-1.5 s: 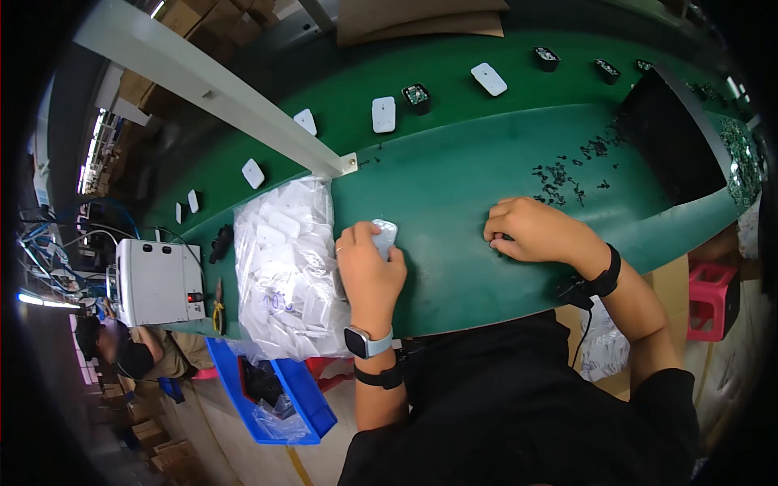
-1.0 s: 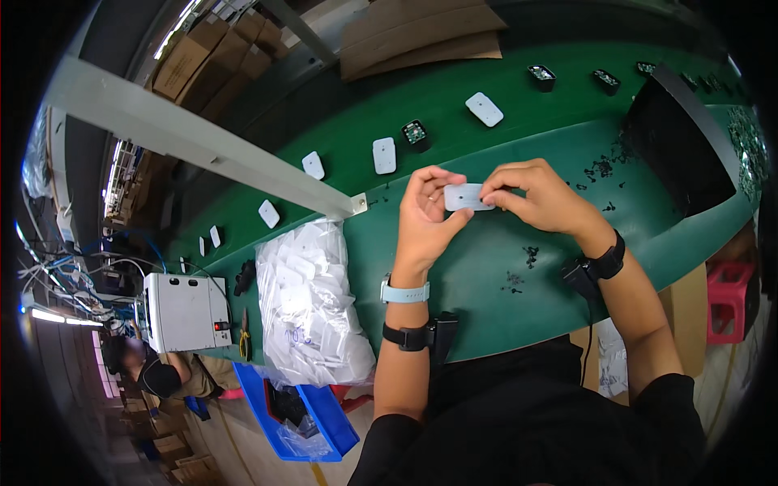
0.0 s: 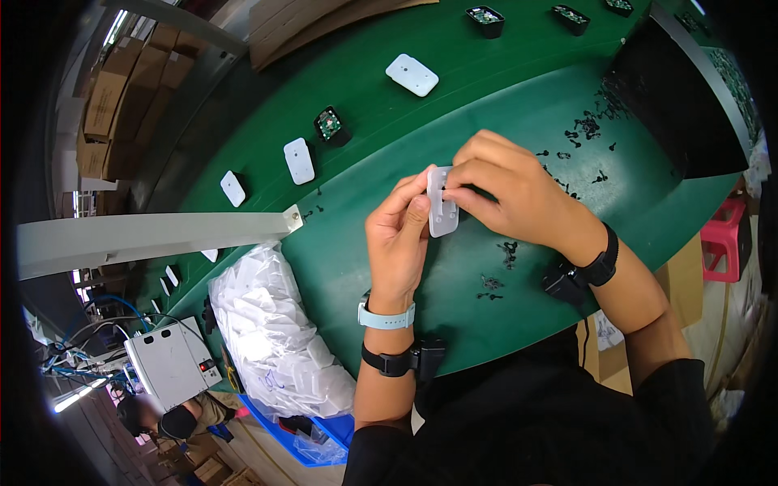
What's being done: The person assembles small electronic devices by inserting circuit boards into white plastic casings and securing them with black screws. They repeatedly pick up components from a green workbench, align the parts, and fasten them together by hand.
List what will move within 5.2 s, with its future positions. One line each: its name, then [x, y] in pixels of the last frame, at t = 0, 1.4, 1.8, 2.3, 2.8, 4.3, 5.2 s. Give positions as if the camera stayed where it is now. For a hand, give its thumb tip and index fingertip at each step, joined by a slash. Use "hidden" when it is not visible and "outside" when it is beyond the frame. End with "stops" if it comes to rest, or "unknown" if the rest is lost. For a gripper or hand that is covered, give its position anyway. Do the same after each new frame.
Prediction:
white plastic cover: [442, 200] [477, 140] [485, 137] [457, 151] [444, 157] [298, 146] [259, 212]
black casing with circuit board: [331, 125] hidden [361, 140] [426, 168] [429, 169] hidden hidden
small black pin: [442, 194] [467, 131] [475, 129] [453, 146] hidden hidden hidden
left hand: [415, 195]/[430, 170] [339, 133]/[315, 130] [366, 145]/[330, 127] [430, 178]/[404, 138] [441, 180]/[419, 139] [287, 139]/[266, 121] [278, 392]/[267, 392]
right hand: [457, 194]/[458, 180] [482, 135]/[442, 98] [499, 142]/[453, 99] [464, 171]/[446, 130] [456, 188]/[443, 149] [447, 207]/[452, 198] [458, 185]/[459, 180]

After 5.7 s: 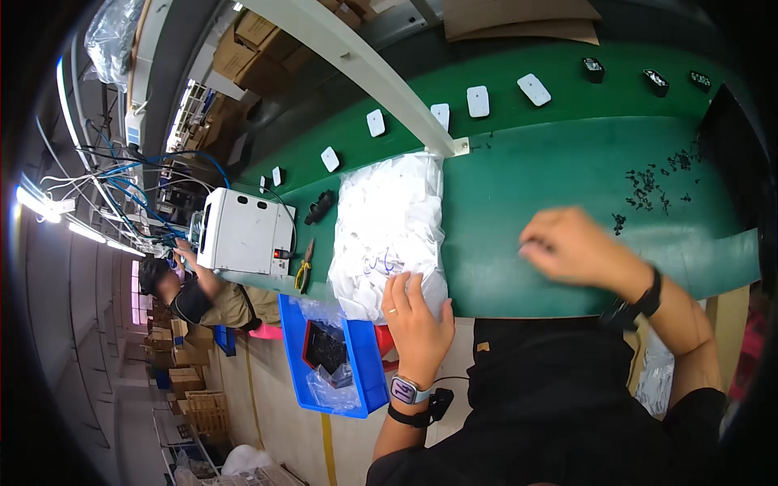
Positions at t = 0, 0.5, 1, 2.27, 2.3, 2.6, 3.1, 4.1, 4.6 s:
left hand: [442, 301]/[421, 284] [431, 305]/[423, 306] [427, 299]/[417, 297] [432, 286]/[422, 293] [429, 287]/[419, 293] [422, 282]/[418, 287] [432, 285]/[427, 290] [398, 288]/[397, 286] [425, 272]/[421, 265]
right hand: [529, 254]/[531, 245] [440, 298]/[456, 302] [441, 300]/[452, 299] [437, 292]/[446, 286] [438, 292]/[446, 287] [435, 285]/[439, 277] [432, 289]/[437, 280] [458, 261]/[468, 265] [459, 276]/[459, 273]

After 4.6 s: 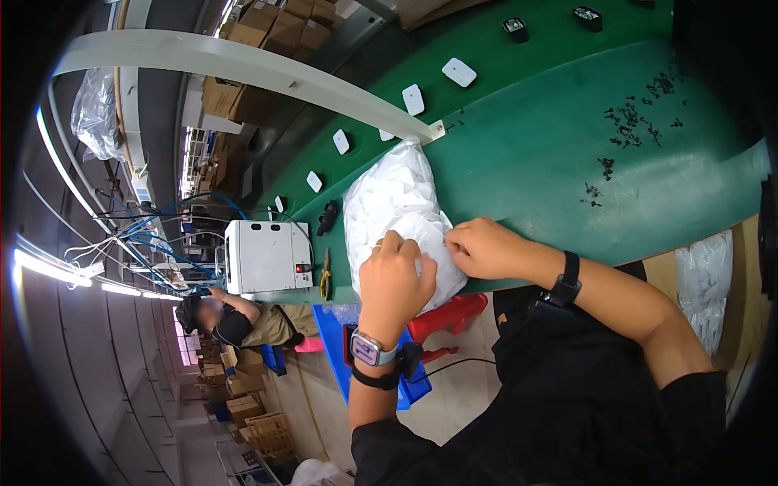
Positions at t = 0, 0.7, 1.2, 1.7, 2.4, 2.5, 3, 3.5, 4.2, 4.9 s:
clear bag of white covers: [399, 221] [412, 228] [407, 229] [408, 229] [413, 232] [414, 230] [415, 229] [414, 229] [416, 227] [403, 240]
left hand: [423, 258]/[418, 252] [390, 224]/[378, 229] [429, 216]/[419, 215] [395, 207]/[388, 218] [422, 190]/[412, 185] [419, 185]/[410, 183] [392, 183]/[388, 187] [412, 176]/[405, 170] [372, 176]/[374, 178] [334, 248]/[326, 249]
right hand: [460, 255]/[460, 253] [483, 236]/[478, 236] [447, 211]/[458, 207] [464, 202]/[469, 199] [445, 196]/[453, 197] [446, 195]/[455, 196] [458, 199]/[471, 201] [429, 173]/[431, 169] [457, 160]/[463, 161] [434, 240]/[422, 217]

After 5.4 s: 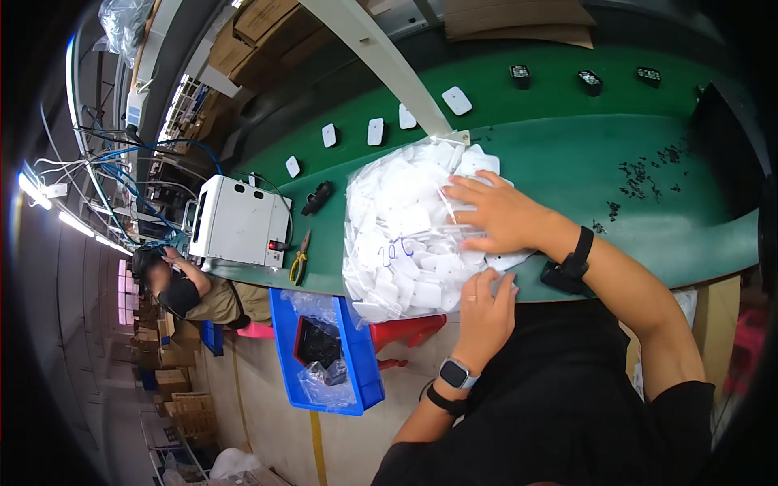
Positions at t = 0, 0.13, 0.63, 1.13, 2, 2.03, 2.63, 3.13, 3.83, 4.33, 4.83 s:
white plastic cover: hidden hidden hidden hidden [535, 153] [530, 149] [555, 165] [547, 154] [563, 158] [564, 160] [529, 146]
small black pin: hidden hidden hidden hidden hidden hidden hidden [572, 152] [571, 152] [571, 154] [529, 142]
left hand: [514, 293]/[511, 277] [519, 272]/[524, 255] [489, 279]/[473, 249] [471, 282]/[448, 250] [536, 158]/[530, 141] [537, 154]/[532, 137] [566, 145]/[568, 138] [557, 156]/[554, 139] [559, 164]/[556, 144] [561, 165]/[556, 151] [530, 145]/[521, 140]
right hand: [467, 250]/[454, 222] [495, 226]/[483, 198] [588, 357]/[583, 339] [594, 365]/[583, 354] [608, 346]/[603, 341] [613, 341]/[609, 338] [602, 254]/[603, 244] [577, 155]/[579, 151] [580, 158]/[586, 154] [578, 155]/[580, 139] [521, 93]/[524, 89]

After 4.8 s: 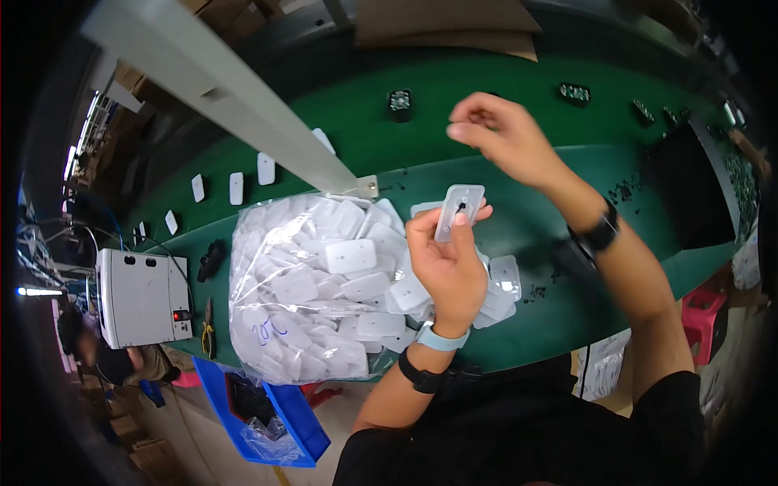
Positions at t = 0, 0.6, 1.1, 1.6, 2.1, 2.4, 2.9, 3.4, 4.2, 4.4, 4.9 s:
white plastic cover: [459, 213] [434, 203] [477, 204] [493, 214] [507, 215] [496, 209] [425, 127] [400, 131] stops
black casing with circuit board: [400, 103] [484, 160] [527, 220] [540, 215] [526, 215] hidden hidden hidden hidden hidden hidden
white plastic cover: hidden hidden hidden hidden hidden hidden hidden [456, 218] [488, 217] [509, 228] [502, 235]
small black pin: [461, 208] [432, 201] [478, 198] [497, 207] hidden hidden hidden hidden hidden hidden hidden
left hand: [461, 214]/[449, 204] [435, 209]/[440, 191] [469, 208]/[479, 183] [492, 221]/[489, 190] [510, 238]/[503, 206] [504, 232]/[479, 192] [466, 235]/[452, 212] [451, 231]/[455, 213] [499, 229]/[477, 190] [517, 245]/[501, 201] [510, 235]/[489, 210]
right hand: [452, 134]/[455, 125] [497, 148]/[484, 141] [528, 215]/[530, 194] [535, 215]/[540, 197] [528, 223]/[528, 199] [505, 211]/[510, 189] [429, 121]/[428, 115] [540, 244]/[539, 241] [544, 257]/[547, 253] [538, 234]/[546, 228] [538, 232]/[548, 225]

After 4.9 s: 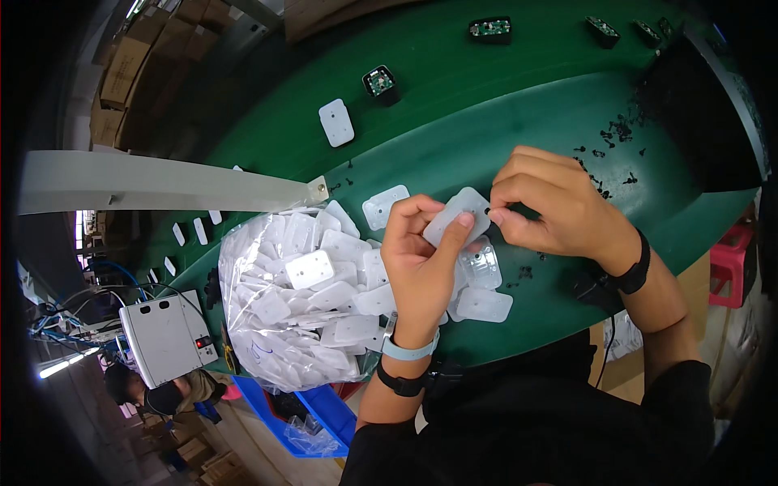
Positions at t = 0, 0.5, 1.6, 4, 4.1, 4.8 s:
white plastic cover: [458, 219] [466, 202] [377, 204] [468, 210] [467, 211] [387, 104]
black casing with circuit board: [381, 84] [381, 84] [381, 84] [483, 205] [482, 206] hidden
white plastic cover: [385, 207] [385, 207] [385, 207] [385, 207] [385, 207] [409, 191]
small black pin: [487, 211] [475, 198] [389, 189] hidden hidden hidden
left hand: [467, 217]/[438, 191] [472, 217]/[461, 187] [388, 197]/[393, 182] [484, 238]/[469, 199] [484, 238]/[469, 199] [415, 217]/[384, 187]
right hand: [500, 210]/[508, 201] [495, 203]/[501, 195] [362, 85]/[370, 53] [482, 214]/[503, 197] [482, 216]/[502, 199] [394, 101]/[394, 84]

